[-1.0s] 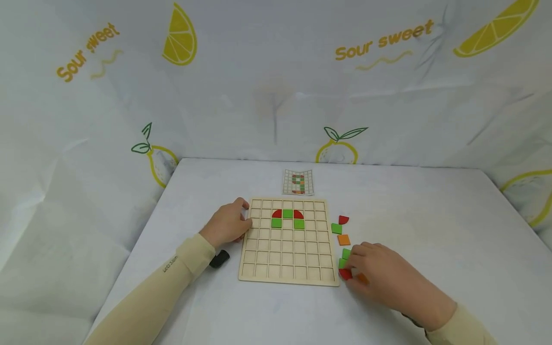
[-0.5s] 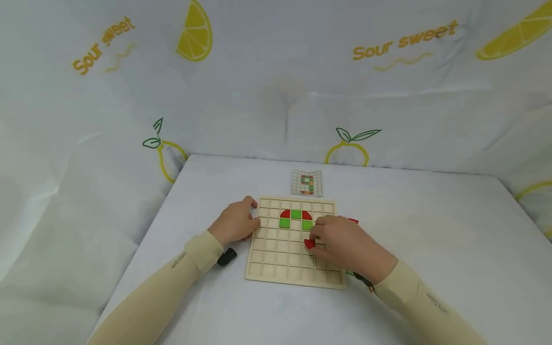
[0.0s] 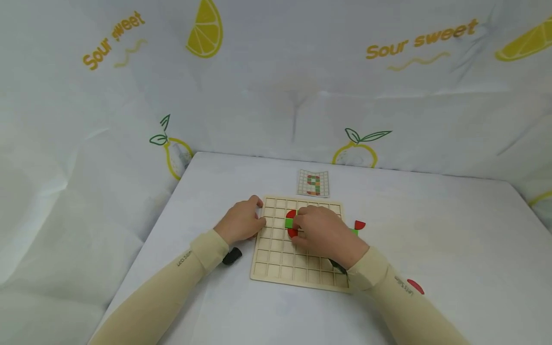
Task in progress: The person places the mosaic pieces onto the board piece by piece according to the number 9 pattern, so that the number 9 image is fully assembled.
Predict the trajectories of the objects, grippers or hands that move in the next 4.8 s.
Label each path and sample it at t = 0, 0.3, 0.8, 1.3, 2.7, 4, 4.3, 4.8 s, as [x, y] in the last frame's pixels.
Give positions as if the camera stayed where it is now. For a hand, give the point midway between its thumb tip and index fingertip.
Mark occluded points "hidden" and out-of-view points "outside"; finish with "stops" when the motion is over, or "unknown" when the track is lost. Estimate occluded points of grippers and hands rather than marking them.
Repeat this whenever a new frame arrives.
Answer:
green square mosaic piece: [354, 233] [354, 233] [354, 233] [354, 233] [354, 233] [356, 233] [356, 233] [340, 229]
right hand: [303, 242] [302, 239] [302, 239] [302, 239] [351, 235] [361, 238] [361, 237] [345, 235]

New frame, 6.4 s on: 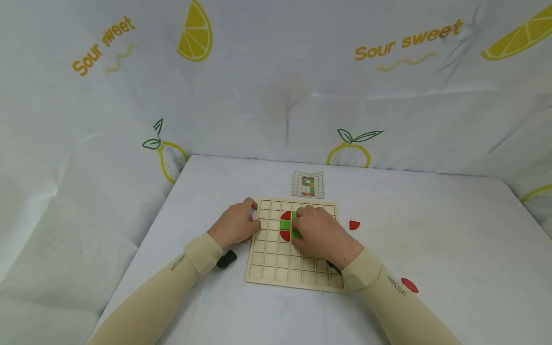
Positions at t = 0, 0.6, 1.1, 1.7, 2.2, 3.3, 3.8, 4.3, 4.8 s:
orange square mosaic piece: [356, 247] [356, 247] [356, 247] [356, 247] [357, 247] [350, 239] [331, 234] [313, 234] [311, 237]
right hand: [303, 240] [303, 241] [306, 240] [353, 249] [367, 251] [360, 243] [339, 239] [322, 239] [320, 240]

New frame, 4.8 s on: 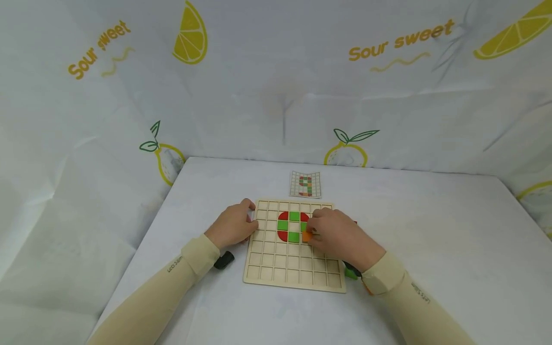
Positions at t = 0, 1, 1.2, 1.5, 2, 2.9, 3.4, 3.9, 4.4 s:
green square mosaic piece: [356, 261] [356, 261] [356, 261] [356, 261] [356, 261] [355, 256] [348, 248] [326, 242] [308, 245]
right hand: [316, 240] [316, 240] [316, 240] [324, 237] [360, 255] [365, 264] [358, 253] [337, 247] [318, 248]

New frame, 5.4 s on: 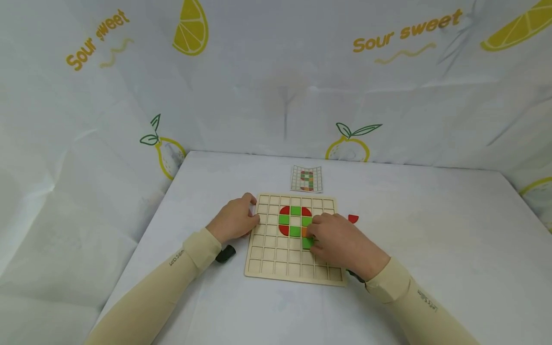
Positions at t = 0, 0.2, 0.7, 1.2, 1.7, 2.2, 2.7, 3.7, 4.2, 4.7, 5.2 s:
green square mosaic piece: [353, 267] [353, 267] [353, 267] [353, 267] [353, 267] [353, 267] [353, 267] [352, 262] [348, 254] [328, 247] [313, 248]
right hand: [318, 245] [318, 246] [320, 245] [319, 245] [318, 246] [327, 243] [355, 263] [362, 269] [357, 259] [338, 251] [322, 253]

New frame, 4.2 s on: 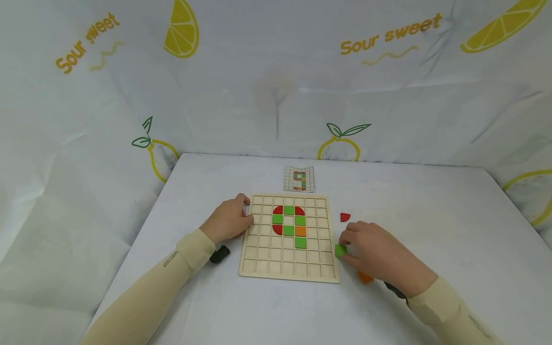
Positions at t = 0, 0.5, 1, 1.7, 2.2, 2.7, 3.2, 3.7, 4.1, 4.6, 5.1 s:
green square mosaic piece: [341, 251] [321, 245] [306, 246] [301, 253] stops
right hand: [349, 256] [330, 249] [315, 251] [312, 257] [314, 258] [313, 257] [314, 256] [331, 230] [352, 218] stops

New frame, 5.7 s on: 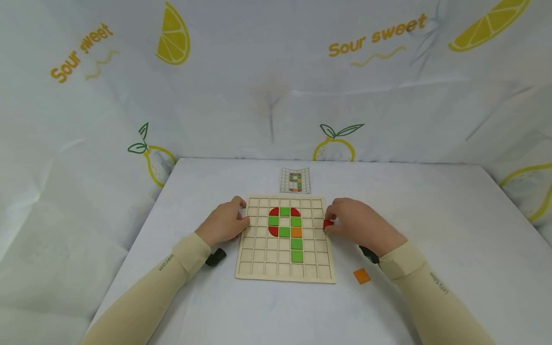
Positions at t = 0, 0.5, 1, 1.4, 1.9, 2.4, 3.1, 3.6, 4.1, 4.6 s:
red quarter-circle mosaic piece: [328, 224] [302, 251] [297, 266] stops
orange square mosaic piece: [362, 276] hidden hidden hidden hidden hidden hidden [361, 275] [361, 274] [344, 264]
right hand: [334, 231] [310, 256] [309, 270] [306, 270] [306, 270] [306, 270] [332, 259] [369, 282] [368, 282] [353, 270]

